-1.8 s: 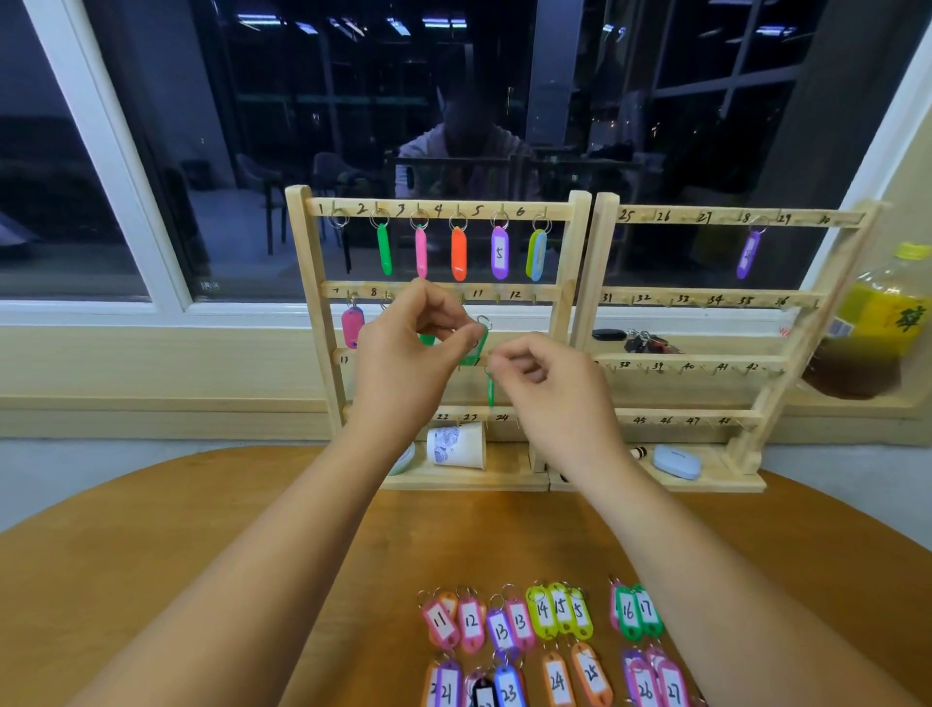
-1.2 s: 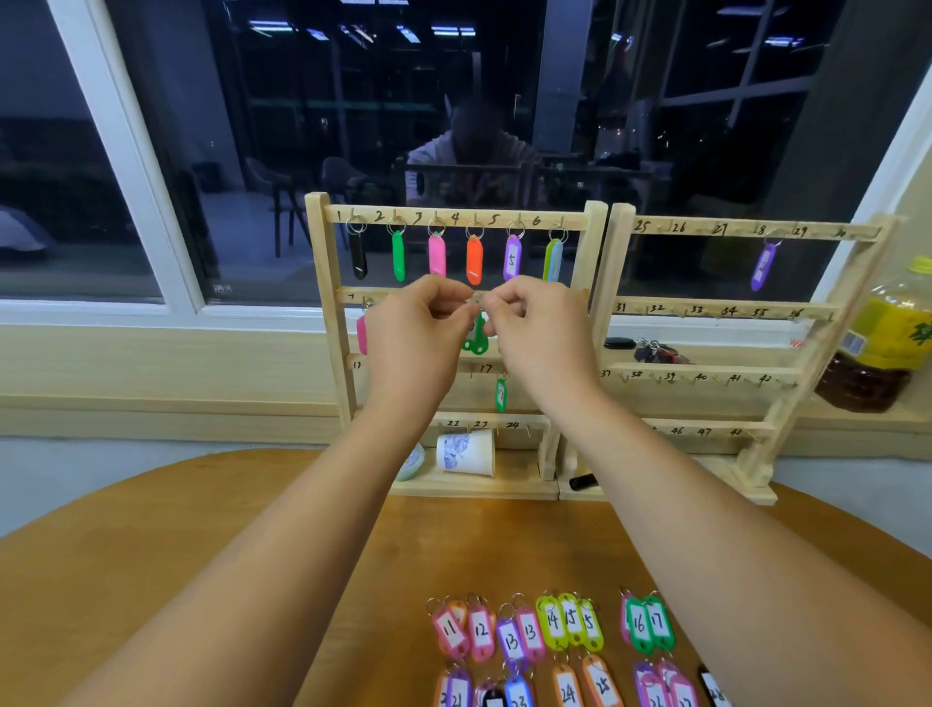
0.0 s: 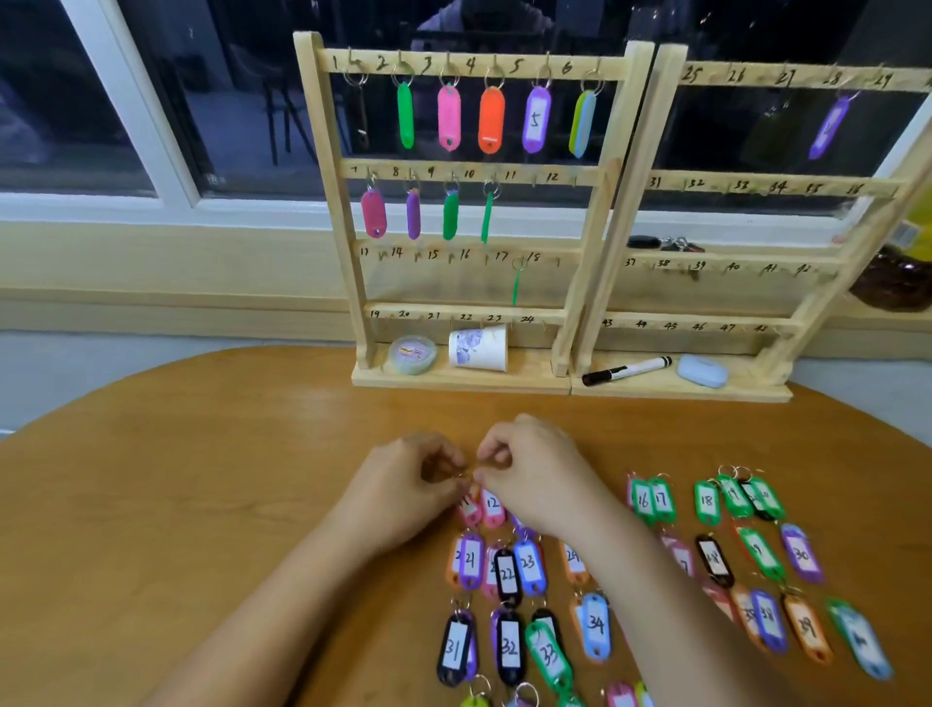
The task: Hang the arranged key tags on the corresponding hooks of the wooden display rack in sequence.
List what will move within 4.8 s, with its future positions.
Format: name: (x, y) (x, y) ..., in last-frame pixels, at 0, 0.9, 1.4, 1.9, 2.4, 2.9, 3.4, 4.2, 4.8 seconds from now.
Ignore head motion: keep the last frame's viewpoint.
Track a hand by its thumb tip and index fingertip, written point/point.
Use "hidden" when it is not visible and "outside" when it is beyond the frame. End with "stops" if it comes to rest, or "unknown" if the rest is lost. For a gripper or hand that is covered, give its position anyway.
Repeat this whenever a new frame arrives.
orange key tag 11: hidden (454, 497) (451, 463) (455, 437) (469, 414) (521, 257) (516, 207) (514, 211) (516, 217)
pink key tag 11: (469, 507) (449, 469) (449, 445) (487, 419) (512, 344) (537, 268) (562, 193) hidden hidden
left hand: (466, 483)/(462, 467) (456, 462)/(444, 463) (441, 419)/(439, 425) (443, 404)/(437, 407) (455, 384)/(449, 383) (503, 230)/(506, 221) (520, 165)/(513, 157) (532, 160)/(516, 170) (491, 400)/(488, 399)
right hand: (475, 464)/(475, 456) (438, 471)/(454, 460) (455, 442)/(459, 428) (482, 413)/(470, 394) (509, 356)/(514, 346) (557, 191)/(558, 181) (532, 174)/(528, 172) (551, 244)/(545, 230) (521, 453)/(523, 450)

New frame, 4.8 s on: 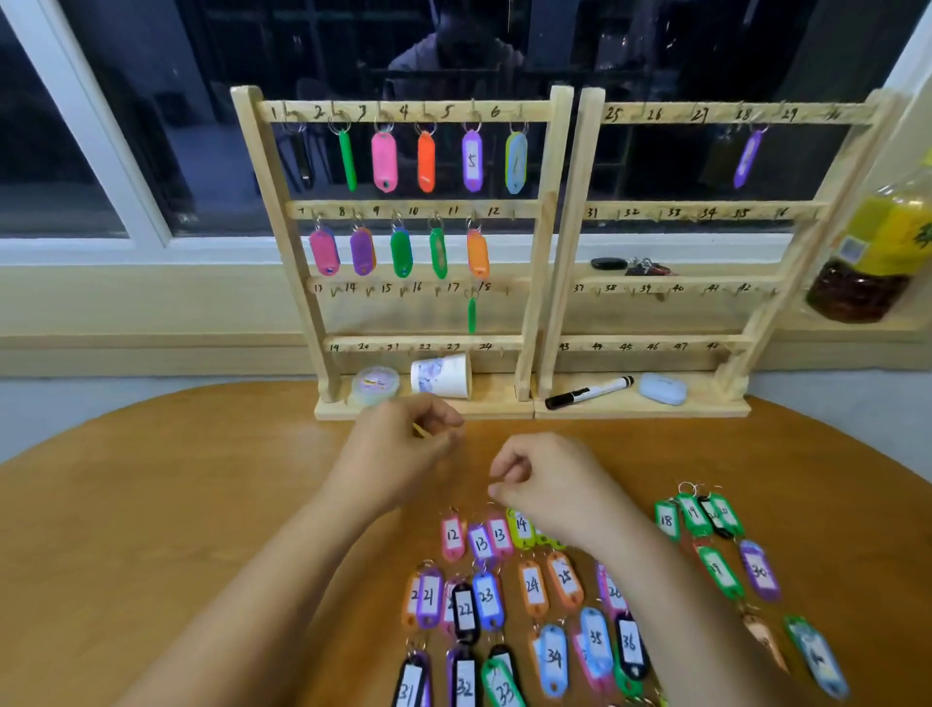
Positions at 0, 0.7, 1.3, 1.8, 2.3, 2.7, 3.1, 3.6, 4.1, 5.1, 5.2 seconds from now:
pink key tag 12: (453, 536) (463, 532) (463, 460) (453, 352) (511, 248) (518, 241) (514, 241) (511, 252) stops
orange key tag 12: hidden hidden (468, 478) (517, 263) (519, 254) (520, 248) (521, 241) hidden hidden hidden hidden
purple key tag 13: (481, 544) (481, 544) (481, 544) (481, 544) (481, 544) (481, 544) (481, 544) (481, 544) (485, 547) (324, 312) (333, 308)
pink key tag 13: (499, 535) (499, 535) (499, 535) (499, 535) (499, 535) (499, 535) (499, 535) (499, 535) (497, 532) (333, 312) (334, 306)
left hand: (460, 432)/(456, 430) (458, 502)/(455, 505) (443, 443)/(432, 425) (443, 319)/(435, 300) (519, 203)/(515, 197) (518, 200)/(517, 189) (509, 192)/(502, 193) (469, 443)/(469, 442) (483, 516)/(478, 514) (333, 280)/(326, 286) (336, 279)/(328, 285)
right hand: (491, 484)/(493, 481) (449, 493)/(456, 488) (463, 442)/(461, 447) (520, 237)/(525, 234) (523, 234)/(516, 214) (521, 248)/(532, 234) (543, 308)/(544, 283) (493, 496)/(493, 478) (486, 494)/(490, 502) (350, 277)/(348, 291) (349, 277)/(345, 289)

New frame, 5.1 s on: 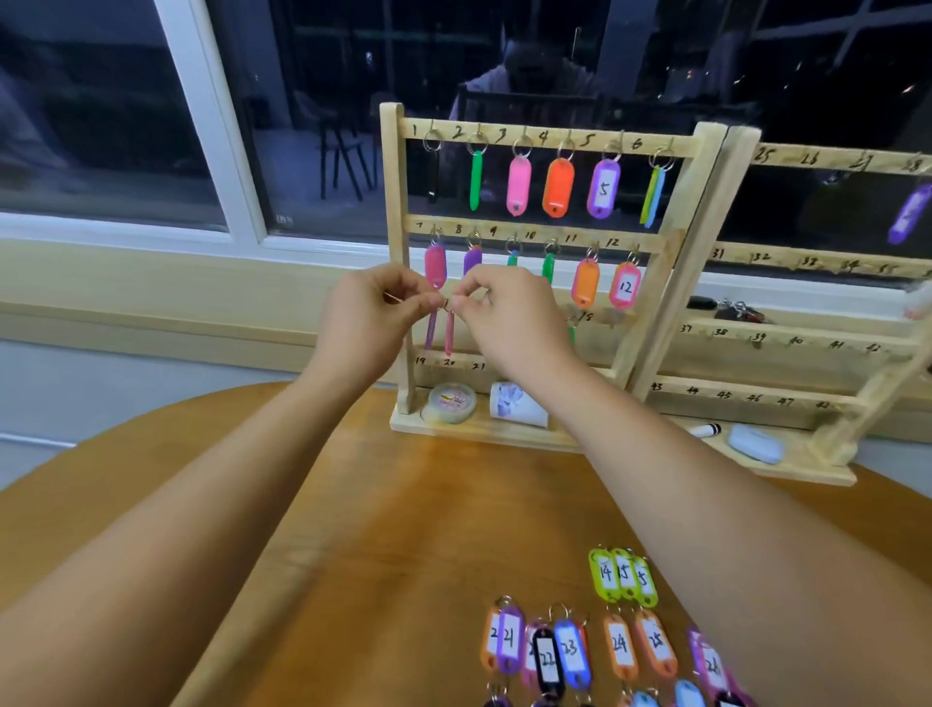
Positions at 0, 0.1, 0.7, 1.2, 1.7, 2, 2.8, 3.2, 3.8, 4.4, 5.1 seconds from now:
purple key tag 13: (431, 328) (438, 325) (441, 362) (441, 362) (470, 456) (474, 449) (483, 432) (488, 423) (440, 329) stops
left hand: (441, 297)/(433, 302) (442, 295)/(434, 301) (422, 294)/(427, 303) (417, 325)/(423, 333) (464, 453)/(473, 440) (463, 468)/(484, 456) (482, 451)/(480, 452) (475, 402)/(476, 407) (431, 302)/(435, 304) (433, 350)/(435, 354) (607, 535)/(598, 521)
right hand: (458, 295)/(456, 309) (456, 295)/(452, 307) (445, 289)/(438, 302) (440, 292)/(436, 308) (442, 293)/(434, 307) (451, 299)/(438, 311) (467, 337)/(461, 339) (477, 389)/(485, 401) (448, 343)/(444, 368) (500, 393)/(497, 403) (647, 547)/(648, 559)

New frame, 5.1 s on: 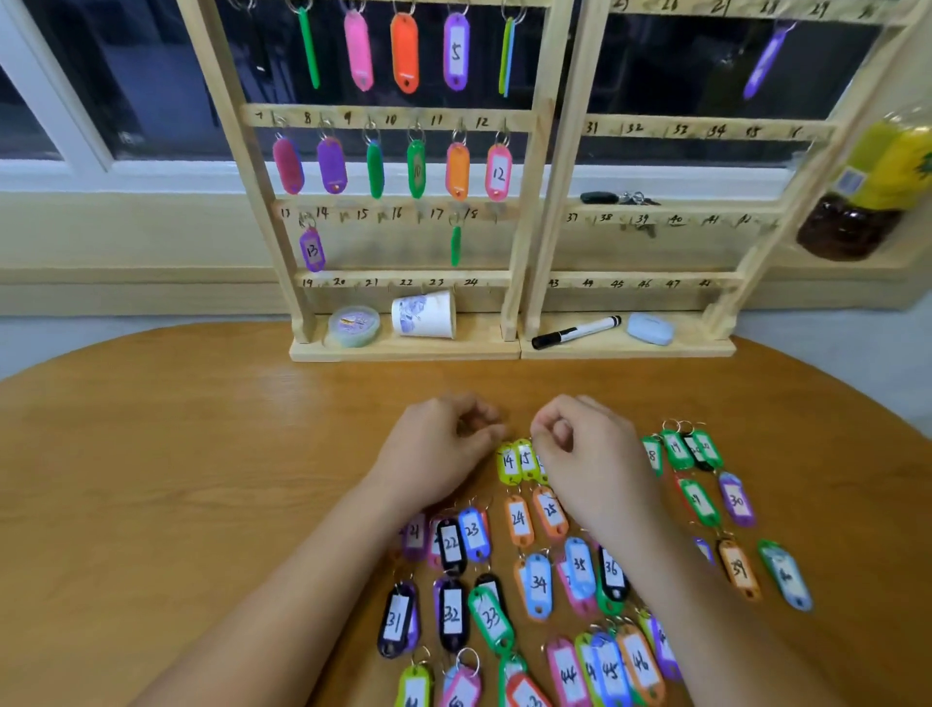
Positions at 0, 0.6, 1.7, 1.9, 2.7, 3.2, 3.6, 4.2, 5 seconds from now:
yellow key tag 14: (508, 464) (510, 462) (451, 392) (409, 359) (354, 238) (338, 233) (344, 248) stops
second yellow key tag 14: hidden hidden (488, 380) (445, 346) (361, 237) (354, 240) (337, 240) hidden hidden
left hand: (504, 425)/(498, 415) (513, 452)/(511, 434) (440, 366)/(443, 363) (392, 333)/(392, 332) (336, 197)/(333, 200) (319, 191)/(323, 186) (334, 281)/(342, 279) (487, 417)/(484, 409) (519, 429)/(522, 434)
right hand: (540, 429)/(539, 439) (537, 438)/(534, 445) (493, 367)/(491, 367) (452, 321)/(448, 326) (362, 208)/(348, 206) (355, 207)/(341, 212) (358, 238)/(350, 213) (533, 411)/(534, 411) (546, 426)/(540, 437)

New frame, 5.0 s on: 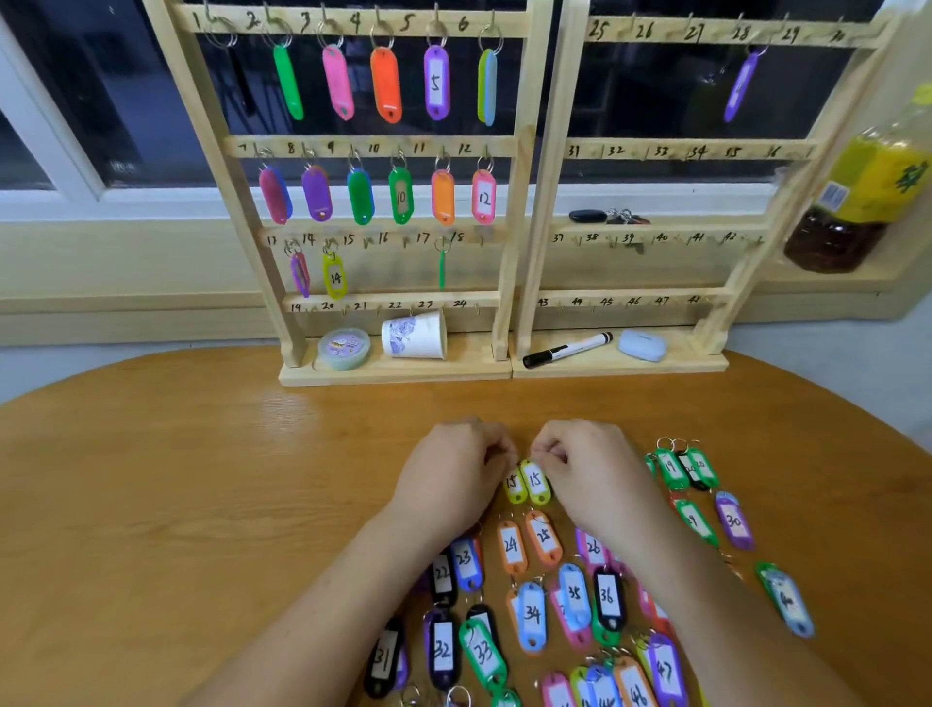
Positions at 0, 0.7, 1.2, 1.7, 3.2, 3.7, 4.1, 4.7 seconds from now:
yellow key tag 15: (514, 484) (397, 371) (352, 282) (362, 266) (373, 274) stops
second yellow key tag 15: (536, 483) (448, 353) (362, 263) (367, 264) hidden hidden hidden hidden
pink key tag 16: hidden hidden hidden hidden (571, 486) (559, 455) (456, 402) (406, 275)
green key tag 16: hidden hidden hidden hidden (580, 490) (580, 464) (499, 401) (419, 280)
left hand: (511, 452)/(514, 456) (385, 349)/(386, 362) (342, 251)/(343, 259) (357, 223)/(357, 235) (569, 462)/(585, 442) (538, 437)/(544, 441) (448, 380)/(445, 389) (399, 238)/(400, 246)
right hand: (539, 448)/(533, 459) (457, 328)/(459, 338) (371, 227)/(370, 242) (377, 231)/(374, 247) (578, 467)/(579, 466) (587, 441)/(581, 441) (500, 372)/(498, 378) (435, 250)/(422, 231)

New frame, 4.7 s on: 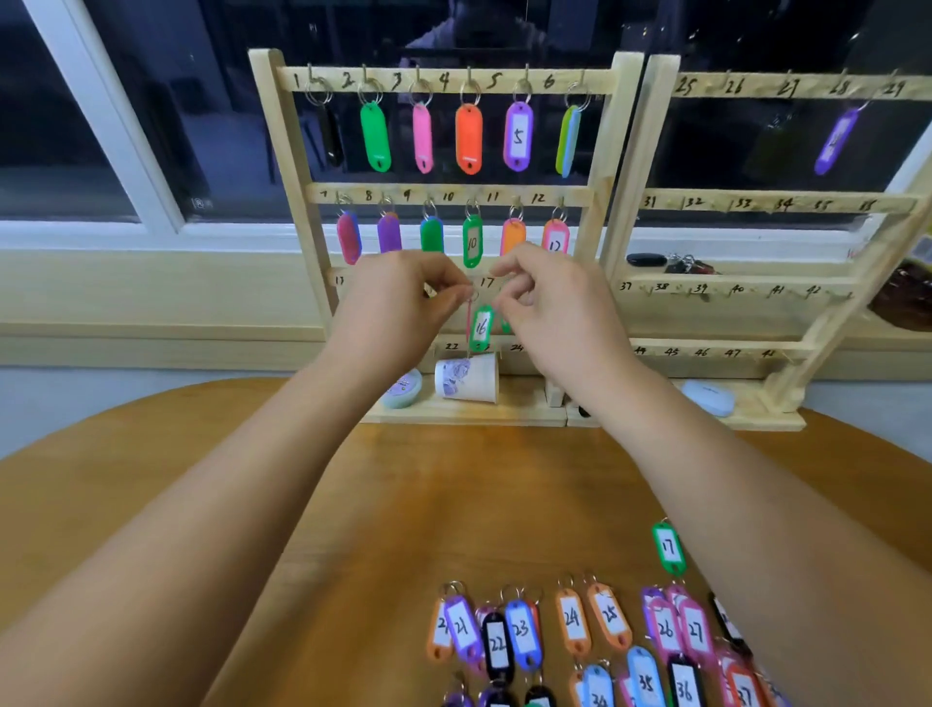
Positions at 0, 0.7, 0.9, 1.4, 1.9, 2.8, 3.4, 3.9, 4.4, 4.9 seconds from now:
green key tag 16: (482, 327) (474, 310) (475, 314) (531, 504) (530, 508) (512, 471) (478, 387) (473, 330) (484, 309) (483, 320)
green key tag 17: (668, 548) (668, 548) (668, 548) (668, 548) (666, 553) (634, 513) (505, 325) (511, 318) stops
left hand: (467, 286)/(467, 293) (471, 267)/(461, 280) (445, 271)/(456, 274) (550, 429)/(557, 433) (521, 524)/(540, 499) (497, 480)/(490, 474) (478, 378)/(467, 382) (467, 302)/(452, 296) (481, 271)/(468, 281) (476, 276)/(471, 284)
right hand: (502, 298)/(490, 279) (491, 267)/(483, 259) (487, 274)/(477, 262) (650, 401)/(640, 396) (657, 515)/(664, 508) (639, 484)/(638, 492) (526, 298)/(520, 298) (522, 278)/(512, 277) (517, 278)/(511, 275) (577, 302)/(564, 288)

